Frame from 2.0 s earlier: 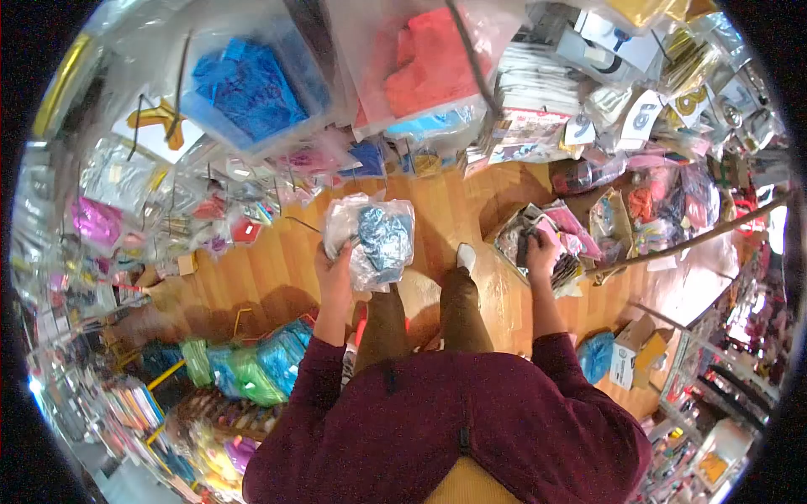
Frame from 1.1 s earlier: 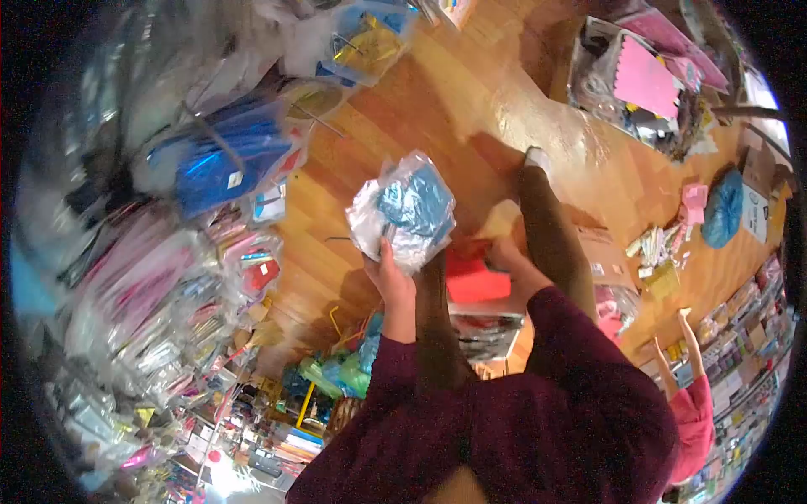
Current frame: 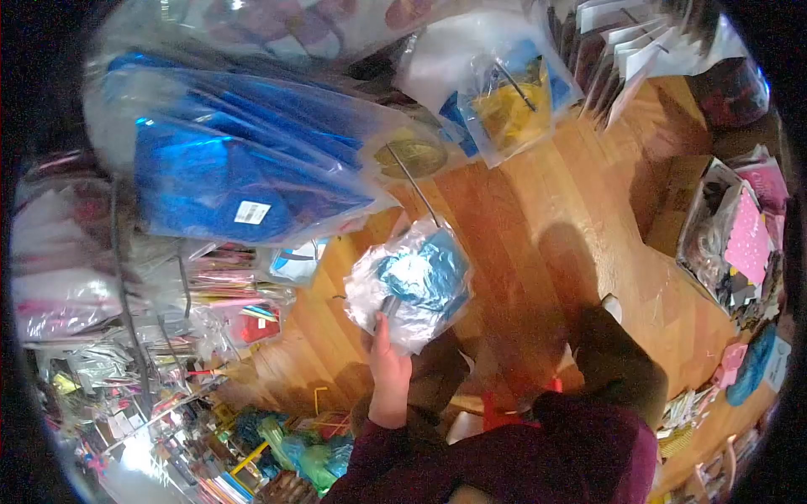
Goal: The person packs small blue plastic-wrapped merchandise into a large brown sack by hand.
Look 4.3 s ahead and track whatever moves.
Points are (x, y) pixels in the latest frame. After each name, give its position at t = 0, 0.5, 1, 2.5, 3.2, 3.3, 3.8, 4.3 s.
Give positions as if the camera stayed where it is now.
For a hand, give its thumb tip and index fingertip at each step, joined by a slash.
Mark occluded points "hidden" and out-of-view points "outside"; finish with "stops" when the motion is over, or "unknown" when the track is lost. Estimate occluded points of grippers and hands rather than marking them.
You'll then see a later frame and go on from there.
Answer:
bundle of blue foil packets in clear plastic: (412, 282) (384, 296) (357, 356) (391, 326) (410, 300) (416, 292) (418, 231) (419, 232)
dark gray cloth: (524, 363) (526, 327) (524, 325) (502, 286) (536, 282) (531, 284) (447, 238) (411, 229)
red stool: (511, 409) (513, 398) (515, 386) (538, 367) stops
left hand: (381, 315)/(378, 299) (347, 317)/(345, 297) (332, 367)/(329, 344) (349, 334)/(355, 316) (368, 297)/(377, 284) (388, 285)/(398, 274) (427, 264)/(409, 245) (420, 257)/(415, 253)
right hand: (455, 351)/(456, 351) (517, 310)/(511, 308) (503, 320)/(512, 312) (513, 260)/(491, 262) (555, 259)/(535, 259) (549, 260)/(530, 259) (437, 235)/(441, 212) (420, 231)/(404, 223)

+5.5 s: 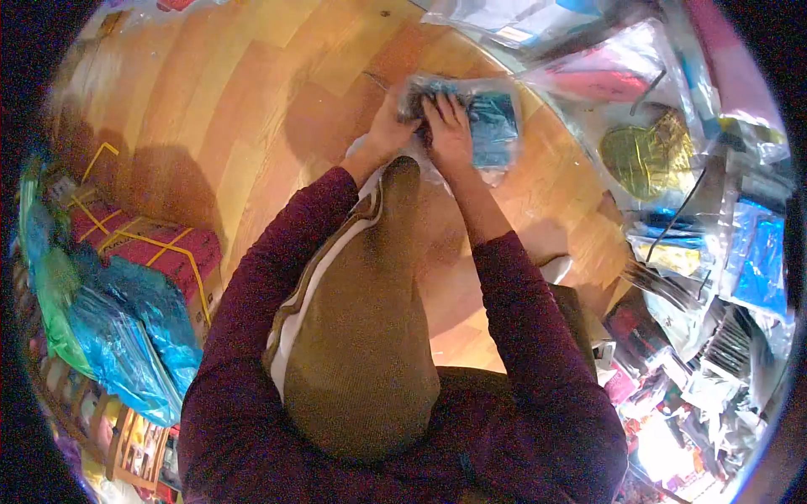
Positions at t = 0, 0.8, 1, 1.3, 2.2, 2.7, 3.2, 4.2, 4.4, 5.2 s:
dark gray cloth: (429, 108) (472, 127) (524, 119) (447, 123) (516, 158) (455, 147) (495, 122) (523, 170) (516, 170) (416, 139)
left hand: (418, 109)/(402, 79) (425, 134)/(432, 121) (442, 120)/(450, 109) (427, 114)/(434, 104) (439, 122)/(438, 98) (393, 121)/(395, 103) (401, 129)/(409, 117) (389, 124)/(391, 111) (395, 119)/(395, 96) (406, 113)/(406, 115)
right hand: (436, 122)/(432, 98) (483, 131)/(480, 112) (518, 137)/(525, 127) (439, 140)/(443, 131) (514, 151)/(530, 144) (453, 152)/(466, 136) (500, 137)/(501, 129) (525, 173)/(532, 161) (513, 176)/(530, 163) (433, 143)/(442, 121)

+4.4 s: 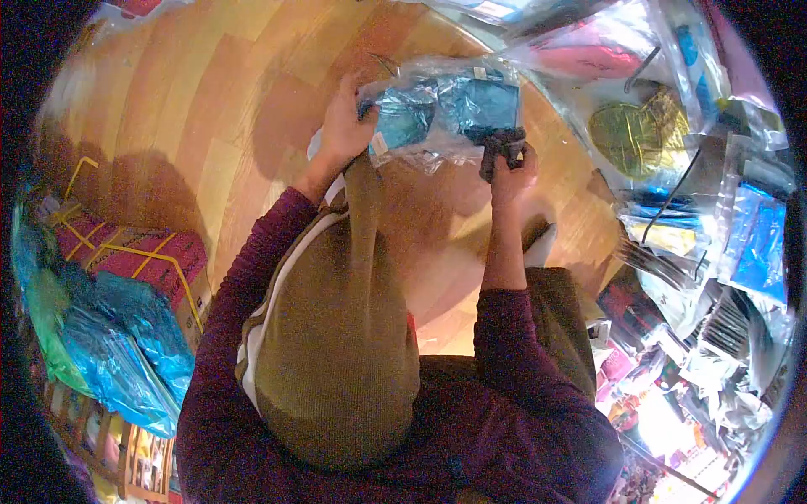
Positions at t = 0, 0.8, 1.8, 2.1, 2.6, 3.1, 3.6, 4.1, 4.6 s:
bundle of blue foil packets in clear plastic: (443, 110) (452, 110) (439, 108) (430, 93) (429, 83) (429, 81) (434, 84) (420, 82) (426, 85)
dark gray cloth: (502, 151) (394, 124) (515, 105) (520, 127) (480, 112) (461, 116) (382, 119) (438, 103) (442, 85)
left hand: (372, 105)/(371, 81) (383, 98)/(383, 99) (371, 120)/(392, 98) (362, 81)/(379, 62) (365, 73)/(384, 55) (366, 73)/(386, 56) (397, 60)/(384, 60) (370, 76)/(366, 72) (362, 87)/(358, 87)
right hand: (498, 157)/(516, 143) (413, 128)/(421, 104) (512, 116)/(517, 108) (527, 123)/(531, 113) (477, 114)/(487, 102) (466, 122)/(473, 109) (396, 120)/(393, 94) (433, 113)/(445, 97) (448, 97)/(451, 88)

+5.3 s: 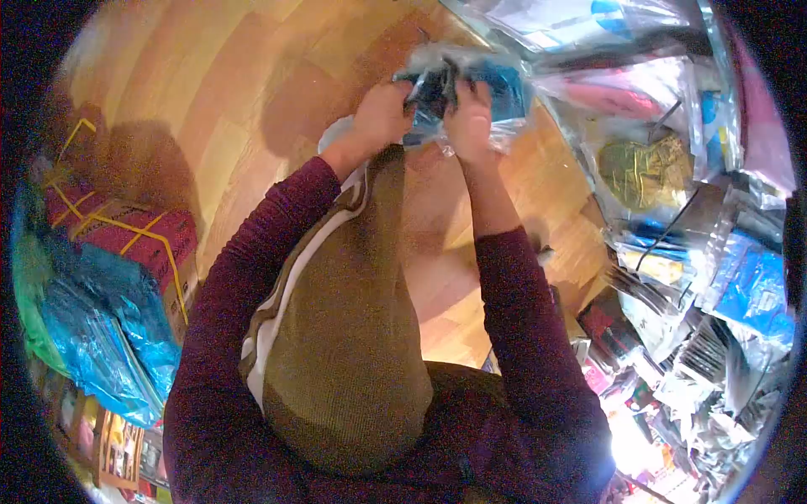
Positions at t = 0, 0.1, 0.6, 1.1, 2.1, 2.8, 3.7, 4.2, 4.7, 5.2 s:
dark gray cloth: (444, 86) (469, 93) (539, 130) (500, 144) (476, 101) (534, 117) (455, 156) (406, 153) (416, 112) (529, 125)
left hand: (414, 110)/(410, 100) (407, 105)/(402, 96) (410, 111)/(401, 104) (424, 105)/(414, 89) (398, 98)/(385, 96) (396, 99)/(384, 95) (409, 99)/(429, 75) (412, 99)/(402, 88) (392, 108)/(391, 99) (394, 106)/(389, 97)
right hand: (451, 102)/(456, 81) (473, 105)/(479, 89) (548, 128)/(552, 121) (506, 145)/(515, 128) (484, 119)/(483, 97) (535, 127)/(539, 113) (463, 165)/(470, 142) (416, 157)/(413, 134) (418, 114)/(416, 95) (519, 125)/(530, 115)

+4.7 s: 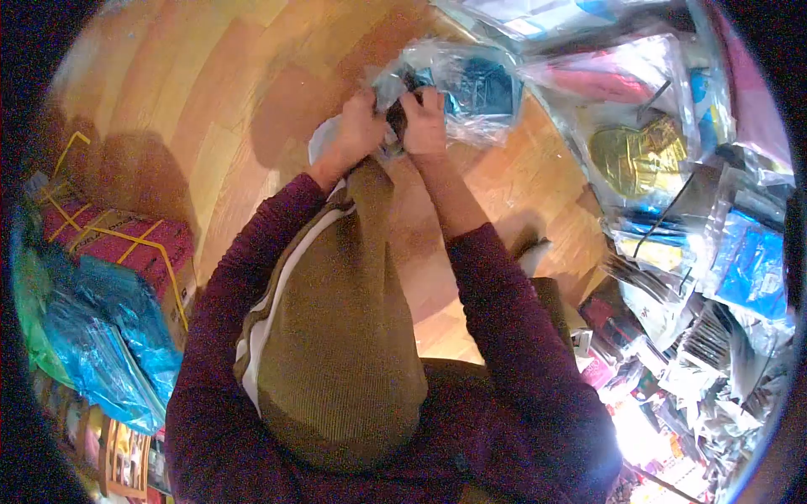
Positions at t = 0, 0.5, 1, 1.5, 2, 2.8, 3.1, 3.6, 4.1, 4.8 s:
bundle of blue foil packets in clear plastic: (451, 91) (448, 95) (449, 95) (453, 94) (458, 95) (430, 96) (425, 95) (427, 96) (432, 94) (444, 95)
dark gray cloth: (403, 108) (519, 116) (526, 106) (512, 139) (481, 138) (442, 84) (508, 115) (461, 87) (502, 139) (374, 158)
left hand: (379, 106)/(378, 97) (381, 104)/(376, 95) (386, 110)/(379, 97) (393, 100)/(377, 73) (408, 97)/(377, 60) (368, 95)/(361, 91) (357, 97)/(351, 94) (358, 92)/(352, 92) (369, 93)/(367, 79) (402, 89)/(396, 75)
right hand: (406, 111)/(402, 92) (509, 117)/(519, 106) (515, 112)/(524, 99) (519, 130)/(521, 125) (481, 139)/(491, 130) (431, 102)/(436, 79) (504, 119)/(509, 104) (465, 92)/(467, 75) (508, 141)/(509, 130) (381, 160)/(377, 141)

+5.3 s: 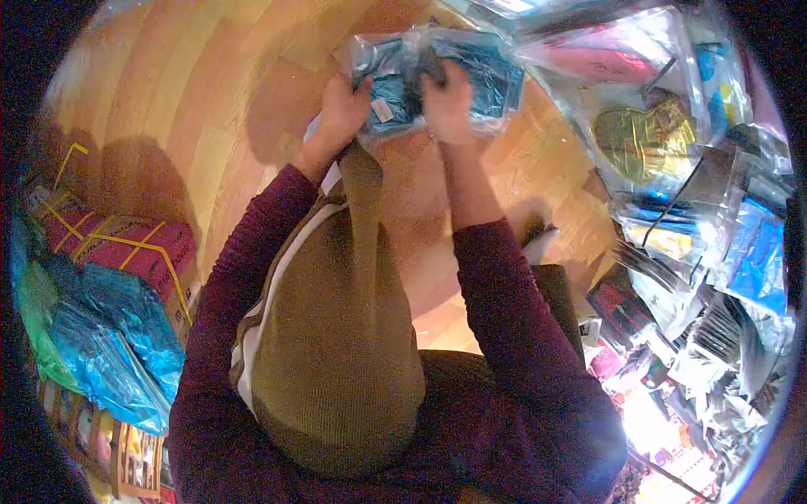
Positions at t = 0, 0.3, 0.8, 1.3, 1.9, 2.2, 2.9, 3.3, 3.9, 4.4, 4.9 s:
dark gray cloth: (430, 72) (371, 105) (426, 60) (478, 109) (443, 127) (488, 88) (501, 116) (516, 115) (491, 125) (484, 134) (366, 134)
left hand: (370, 78)/(365, 79) (360, 91)/(363, 81) (367, 94)/(362, 96) (362, 89)/(359, 90) (361, 89)/(358, 98) (364, 90)/(359, 92) (358, 87)/(355, 87) (359, 87)/(354, 92) (360, 88)/(358, 90) (363, 88)/(361, 86) (373, 88)/(373, 83)
right hand: (429, 78)/(437, 65) (378, 112)/(377, 91) (427, 63)/(430, 50) (469, 118)/(477, 103) (443, 139)/(441, 125) (489, 97)/(496, 81) (503, 118)/(514, 107) (511, 115)/(521, 107) (491, 125)/(497, 117) (490, 130)/(488, 112) (371, 129)/(376, 113)

